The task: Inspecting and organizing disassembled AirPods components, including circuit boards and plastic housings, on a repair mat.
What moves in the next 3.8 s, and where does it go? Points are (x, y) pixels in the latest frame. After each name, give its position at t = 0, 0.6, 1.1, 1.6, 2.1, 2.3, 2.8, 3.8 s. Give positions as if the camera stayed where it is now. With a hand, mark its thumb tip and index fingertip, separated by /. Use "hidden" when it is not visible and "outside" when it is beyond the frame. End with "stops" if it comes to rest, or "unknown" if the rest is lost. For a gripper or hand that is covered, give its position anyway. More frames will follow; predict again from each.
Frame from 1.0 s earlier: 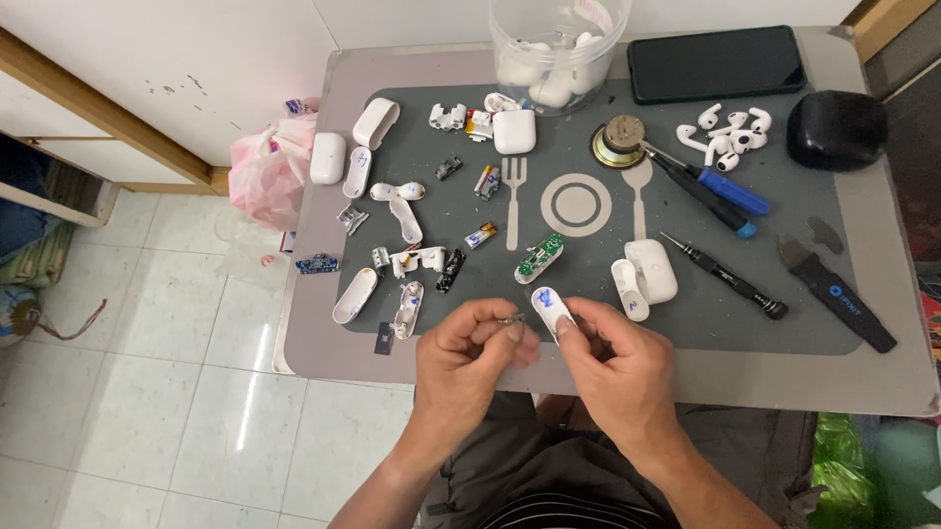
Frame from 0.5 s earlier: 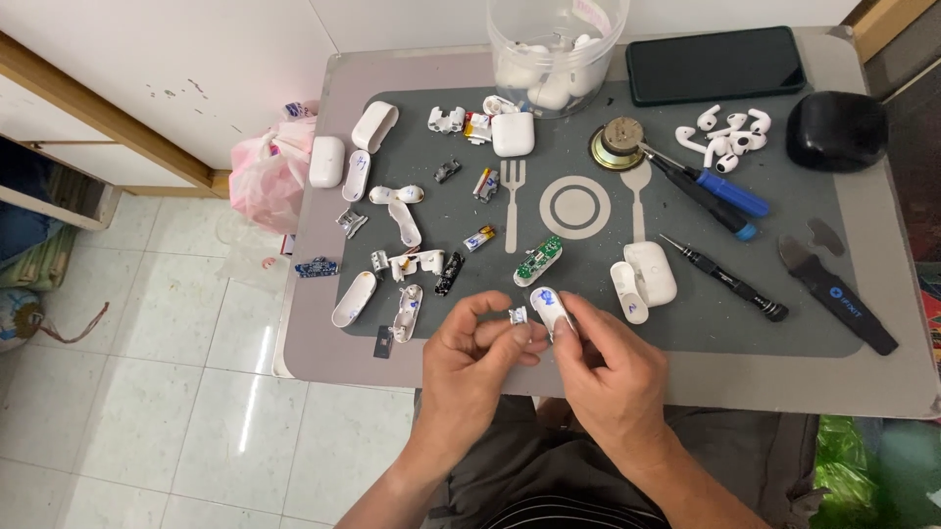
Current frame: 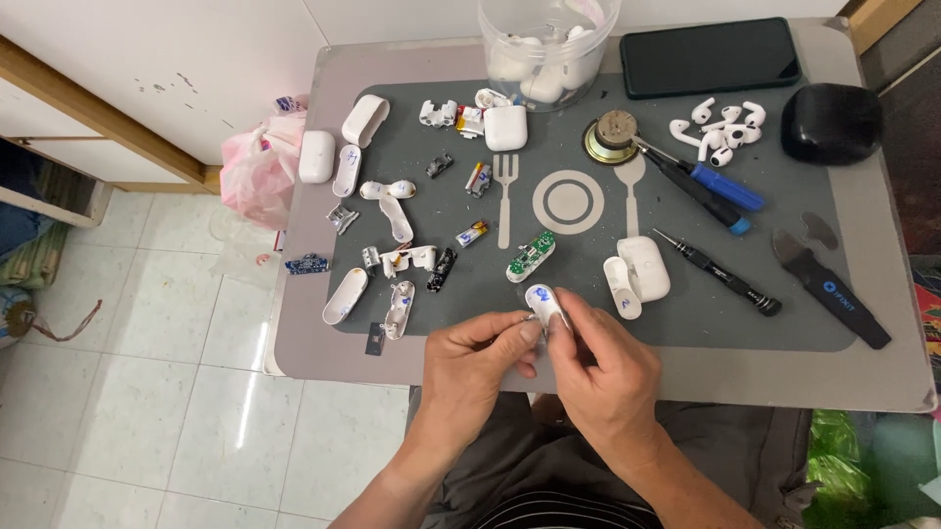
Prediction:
white case lid with blue markings: (545, 309) (547, 308) (545, 308) (539, 310) (551, 315) (552, 310) (563, 309) (564, 299)
small metal hinge piece: (531, 316) hidden hidden hidden (540, 312) (545, 311) (556, 304) (555, 292)
left hand: (535, 328)/(543, 327) (541, 311)/(543, 325) (535, 308)/(537, 328) (532, 309)/(531, 333) (541, 314)/(541, 327) (543, 310)/(544, 326) (552, 310)/(559, 316) (550, 304)/(548, 323)
right hand: (561, 313)/(558, 297) (560, 332)/(557, 295) (550, 344)/(556, 296) (550, 336)/(548, 313) (557, 344)/(547, 338) (558, 334)/(550, 335) (560, 345)/(548, 355) (556, 331)/(553, 333)

